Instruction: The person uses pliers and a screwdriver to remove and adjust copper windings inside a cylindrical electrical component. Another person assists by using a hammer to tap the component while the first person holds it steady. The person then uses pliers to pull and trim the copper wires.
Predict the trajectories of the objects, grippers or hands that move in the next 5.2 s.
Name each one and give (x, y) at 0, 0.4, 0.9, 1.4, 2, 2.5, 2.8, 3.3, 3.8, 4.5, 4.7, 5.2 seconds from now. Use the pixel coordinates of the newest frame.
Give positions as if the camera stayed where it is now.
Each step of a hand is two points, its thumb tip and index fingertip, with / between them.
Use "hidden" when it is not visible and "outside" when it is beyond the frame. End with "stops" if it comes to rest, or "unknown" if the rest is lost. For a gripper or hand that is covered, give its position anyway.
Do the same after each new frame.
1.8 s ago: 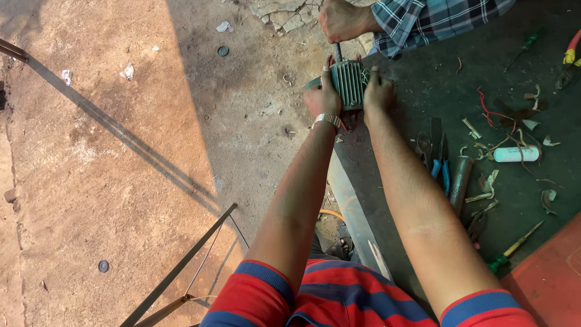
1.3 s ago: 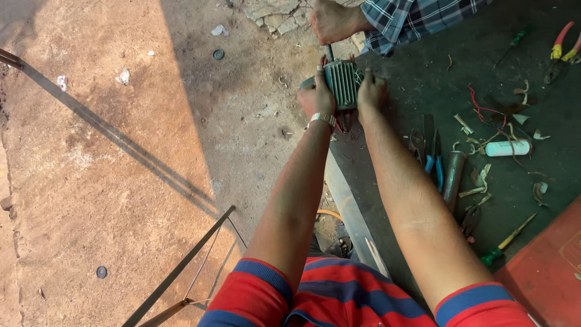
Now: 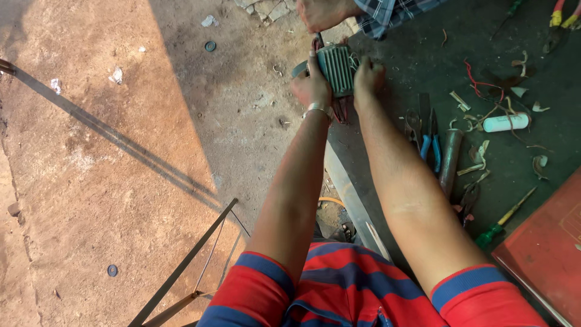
left hand: (308, 46)/(313, 74) (306, 43)/(312, 69) (307, 41)/(312, 70) (305, 55)/(307, 68) (302, 54)/(303, 69) (301, 52)/(307, 72) (298, 48)/(312, 69) (297, 48)/(303, 69) (302, 52)/(300, 71) (302, 53)/(310, 69) (304, 56)/(308, 67) (296, 58)/(305, 72)
right hand: (365, 46)/(361, 60) (355, 37)/(349, 54) (357, 38)/(351, 56) (355, 42)/(349, 58) (353, 39)/(355, 45) (354, 42)/(355, 46) (351, 38)/(349, 44) (347, 36)/(347, 40) (352, 39)/(348, 50) (354, 42)/(353, 47) (352, 36)/(353, 42) (350, 35)/(351, 41)

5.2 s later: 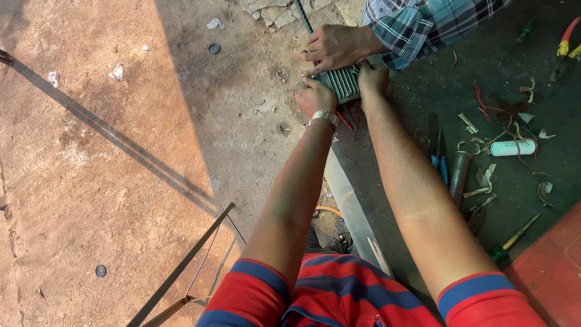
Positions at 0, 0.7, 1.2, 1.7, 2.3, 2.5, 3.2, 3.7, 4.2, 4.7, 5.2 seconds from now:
left hand: (304, 71)/(312, 84) (309, 78)/(312, 87) (311, 80)/(318, 88) (306, 75)/(313, 85) (309, 76)/(314, 84) (310, 79)/(314, 87) (308, 79)/(313, 87) (305, 77)/(314, 88) (304, 77)/(313, 86) (305, 77)/(315, 89) (309, 82)/(314, 88)

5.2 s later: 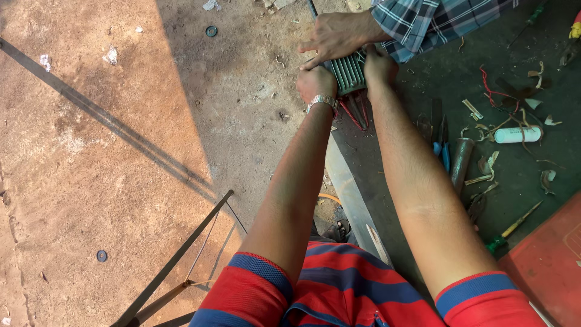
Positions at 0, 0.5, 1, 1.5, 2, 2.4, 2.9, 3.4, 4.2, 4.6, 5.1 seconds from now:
finned motor housing: (348, 72) (349, 74) (349, 74) (350, 75) (351, 76) (352, 77) (352, 77) (350, 81) stops
left hand: (309, 65)/(315, 72) (309, 66)/(315, 72) (311, 66)/(318, 75) (312, 66)/(317, 70) (314, 68)/(318, 75) (319, 69)/(322, 79) stops
right hand: (369, 41)/(366, 48) (371, 41)/(373, 45) (371, 47)/(372, 49) (372, 46)/(371, 54) (373, 48)/(375, 54) (373, 44)/(374, 47) (373, 46)/(375, 56) (375, 52)/(377, 58) (378, 61)/(379, 57) (377, 57)/(383, 61) (379, 61)/(385, 65)

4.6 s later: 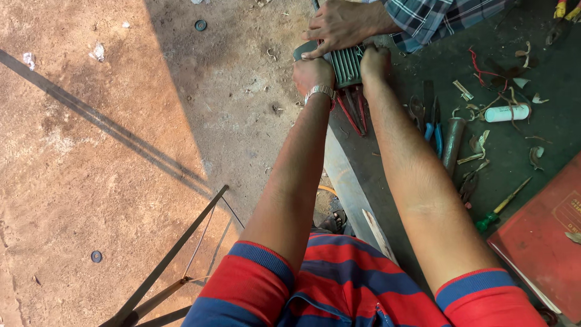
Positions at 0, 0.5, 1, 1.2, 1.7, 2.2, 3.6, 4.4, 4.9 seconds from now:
finned motor housing: (346, 65) (347, 66) (347, 67) (346, 62) (342, 53) (342, 53) (344, 55) (347, 54) (349, 56)
left hand: (308, 53)/(313, 65) (312, 55)/(315, 64) (307, 56)/(314, 66) (305, 51)/(311, 62) (303, 39)/(311, 53) (303, 40)/(306, 52) (305, 41)/(309, 54) stops
right hand: (369, 40)/(375, 44) (371, 43)/(378, 48) (370, 35)/(367, 40) (364, 28)/(362, 37) (362, 26)/(354, 34) (365, 20)/(370, 31) (370, 24)/(380, 32) (368, 67)/(395, 32) (374, 64)/(405, 30)

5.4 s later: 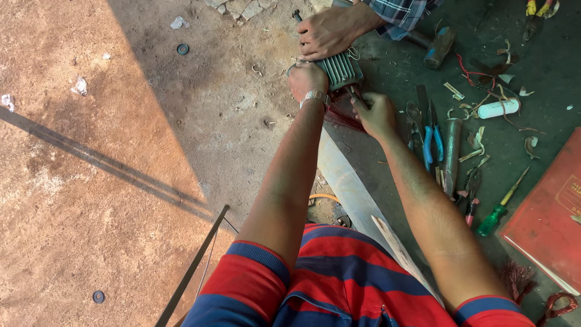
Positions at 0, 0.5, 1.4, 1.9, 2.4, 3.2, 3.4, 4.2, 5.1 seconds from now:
finned motor housing: (340, 69) (340, 70) (339, 73) (340, 77) (338, 85) (338, 85) (338, 85) (338, 82) (350, 68)
copper winding bundle: (350, 120) (355, 124) (355, 122) (351, 122) (356, 135) (367, 158) (355, 144) (351, 151) (340, 157)
left hand: (300, 60)/(305, 71) (300, 58)/(306, 69) (334, 90)/(333, 79) (324, 94)/(330, 88) (334, 144)/(341, 127) (339, 194)/(342, 186) (338, 198)/(339, 194) (330, 108)/(324, 49) (356, 84)/(366, 52)
right hand: (347, 98)/(352, 104) (353, 97)/(355, 95) (361, 120)/(356, 111) (358, 132)/(355, 117) (365, 134)/(363, 118) (371, 135)/(365, 121) (367, 138)/(361, 123) (365, 130)/(359, 120) (356, 136)/(356, 128)

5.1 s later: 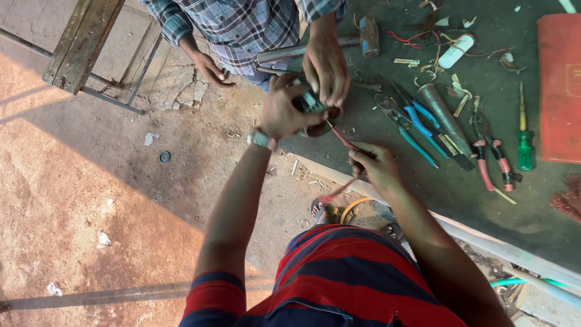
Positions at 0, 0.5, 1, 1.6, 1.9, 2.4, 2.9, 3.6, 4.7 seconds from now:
finned motor housing: (309, 105) (320, 102) (330, 105) (334, 110) (332, 114) (329, 106) (334, 108) (327, 109) (327, 109)
copper winding bundle: (350, 180) (349, 179) (340, 159) (339, 164) (337, 163) (331, 188) (348, 166) (341, 168) (342, 174)
blue needle-nose pliers: (414, 109) (414, 109) (414, 109) (414, 109) (414, 109) (414, 109) (412, 98) (416, 92) (352, 164)
left hand: (322, 116)/(313, 86) (334, 109)/(327, 77) (343, 119)/(339, 88) (356, 130)/(354, 101) (353, 129)/(352, 102) (352, 121)/(349, 92) (360, 113)/(351, 93) (341, 188)/(331, 176) (339, 208)/(341, 176)
right hand: (352, 153)/(346, 146) (354, 145)/(347, 142) (341, 149)/(333, 148) (341, 131)/(341, 149) (343, 132)/(346, 150) (338, 151)/(343, 129) (401, 106)/(421, 95) (405, 100)/(426, 89) (354, 169)/(352, 175)

